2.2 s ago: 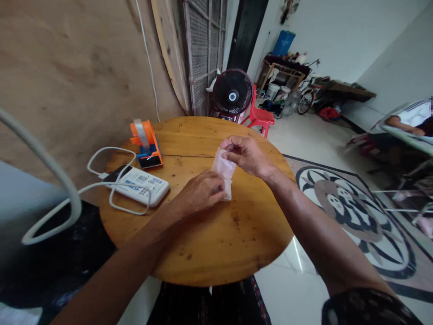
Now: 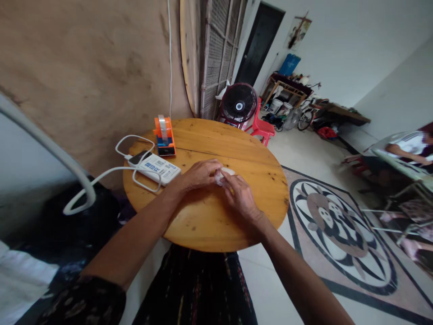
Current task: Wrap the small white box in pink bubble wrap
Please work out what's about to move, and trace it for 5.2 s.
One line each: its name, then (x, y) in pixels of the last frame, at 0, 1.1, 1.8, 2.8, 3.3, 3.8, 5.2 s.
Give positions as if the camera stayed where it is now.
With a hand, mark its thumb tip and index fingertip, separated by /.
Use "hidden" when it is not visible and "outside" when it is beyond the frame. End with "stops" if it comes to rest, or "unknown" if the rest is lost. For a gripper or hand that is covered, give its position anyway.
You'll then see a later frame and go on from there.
left hand: (220, 178)/(220, 178) (219, 175)/(217, 171) (221, 172)/(218, 174) (224, 171)/(224, 165) (225, 174)/(225, 166) (225, 173)/(225, 172) (220, 173)/(224, 172)
right hand: (226, 187)/(220, 172) (228, 191)/(226, 168) (223, 176)/(225, 156) (228, 169)/(227, 161) (231, 161)/(230, 163) (226, 166)/(223, 169) (222, 177)/(217, 172)

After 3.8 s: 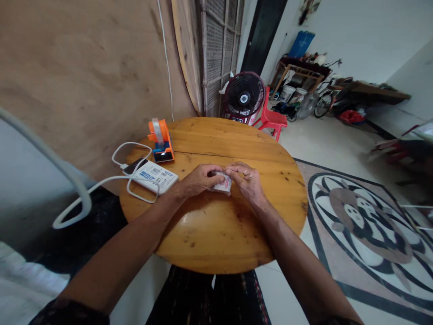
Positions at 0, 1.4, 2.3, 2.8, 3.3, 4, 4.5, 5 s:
left hand: (225, 179)/(228, 176) (220, 180)/(226, 176) (222, 175)/(225, 170) (222, 175)/(225, 169) (222, 177)/(225, 167) (222, 178)/(225, 163) (222, 183)/(226, 163) (224, 188)/(229, 166)
right hand: (226, 171)/(223, 174) (223, 184)/(217, 178) (224, 186)/(225, 172) (225, 184)/(225, 172) (223, 187)/(225, 175) (222, 186)/(221, 171) (224, 189)/(225, 169) (226, 177)/(225, 173)

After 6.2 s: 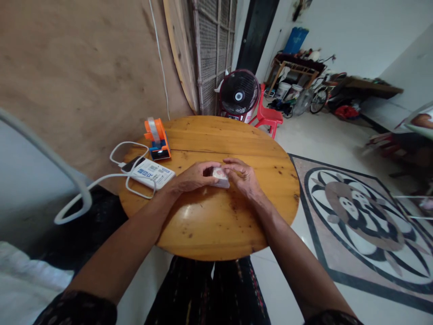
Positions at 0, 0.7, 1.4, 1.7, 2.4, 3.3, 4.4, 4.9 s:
left hand: (218, 181)/(226, 169) (219, 182)/(222, 162) (215, 185)/(218, 173) (216, 183)/(219, 175) (218, 185)/(218, 174) (213, 185)/(219, 172) (214, 189)/(218, 166) (214, 189)/(220, 171)
right hand: (224, 169)/(220, 169) (222, 184)/(224, 162) (229, 187)/(224, 173) (226, 186)/(224, 177) (223, 186)/(220, 171) (218, 188)/(216, 172) (233, 164)/(235, 169) (230, 168)/(230, 168)

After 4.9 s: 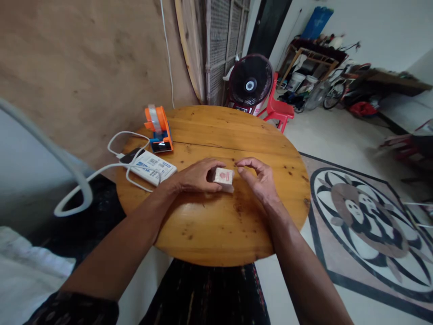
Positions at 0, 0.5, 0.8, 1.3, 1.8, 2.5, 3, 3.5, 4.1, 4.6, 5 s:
pink bubble wrap sheet: (224, 180) (224, 179) (224, 179) (223, 179) (223, 179) (224, 179) (225, 180) (228, 178) (228, 176) (233, 173) (237, 168)
left hand: (220, 189)/(226, 169) (220, 188)/(228, 172) (219, 188)/(226, 172) (221, 188)/(227, 173) (221, 187)/(230, 166) (222, 183)/(217, 174) (224, 187)/(219, 174) (225, 187)/(226, 169) (227, 190)/(233, 159) (228, 192)/(237, 167) (229, 188)/(232, 160)
right hand: (239, 167)/(238, 167) (226, 180)/(227, 170) (230, 173)/(229, 172) (225, 176)/(226, 172) (227, 174)/(226, 172) (230, 171)/(227, 173) (232, 169)/(230, 172) (237, 166)/(234, 169) (244, 161)/(243, 166) (255, 154)/(253, 160) (256, 139)/(257, 147)

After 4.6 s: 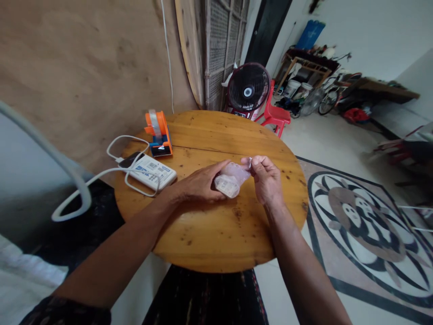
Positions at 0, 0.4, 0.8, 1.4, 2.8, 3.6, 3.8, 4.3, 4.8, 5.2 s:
left hand: (227, 196)/(236, 171) (227, 192)/(230, 164) (230, 191)/(233, 161) (230, 178)/(233, 172) (231, 174)/(236, 166) (224, 160)/(226, 158) (222, 159)/(224, 157) (226, 169)/(220, 161) (218, 169)/(217, 171) (219, 163)/(213, 165)
right hand: (253, 159)/(251, 164) (254, 144)/(254, 152) (252, 135)/(251, 142) (249, 137)/(249, 144) (241, 160)/(241, 164) (248, 155)/(251, 160) (251, 156)/(253, 160) (243, 155)/(245, 161) (246, 155)/(248, 156) (246, 155)/(249, 156)

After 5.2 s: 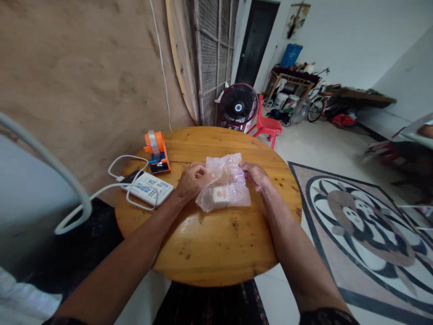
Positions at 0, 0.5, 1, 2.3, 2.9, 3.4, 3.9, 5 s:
pink bubble wrap sheet: (224, 182) (225, 182) (224, 182) (221, 178) (221, 177) (221, 180) (223, 181) (224, 201)
left hand: (212, 176)/(208, 178) (210, 177)/(209, 179) (207, 171)/(204, 170) (196, 166)/(195, 164) (201, 169)/(205, 169) (208, 174)/(204, 185) (215, 188)/(219, 178) (227, 209)/(234, 181)

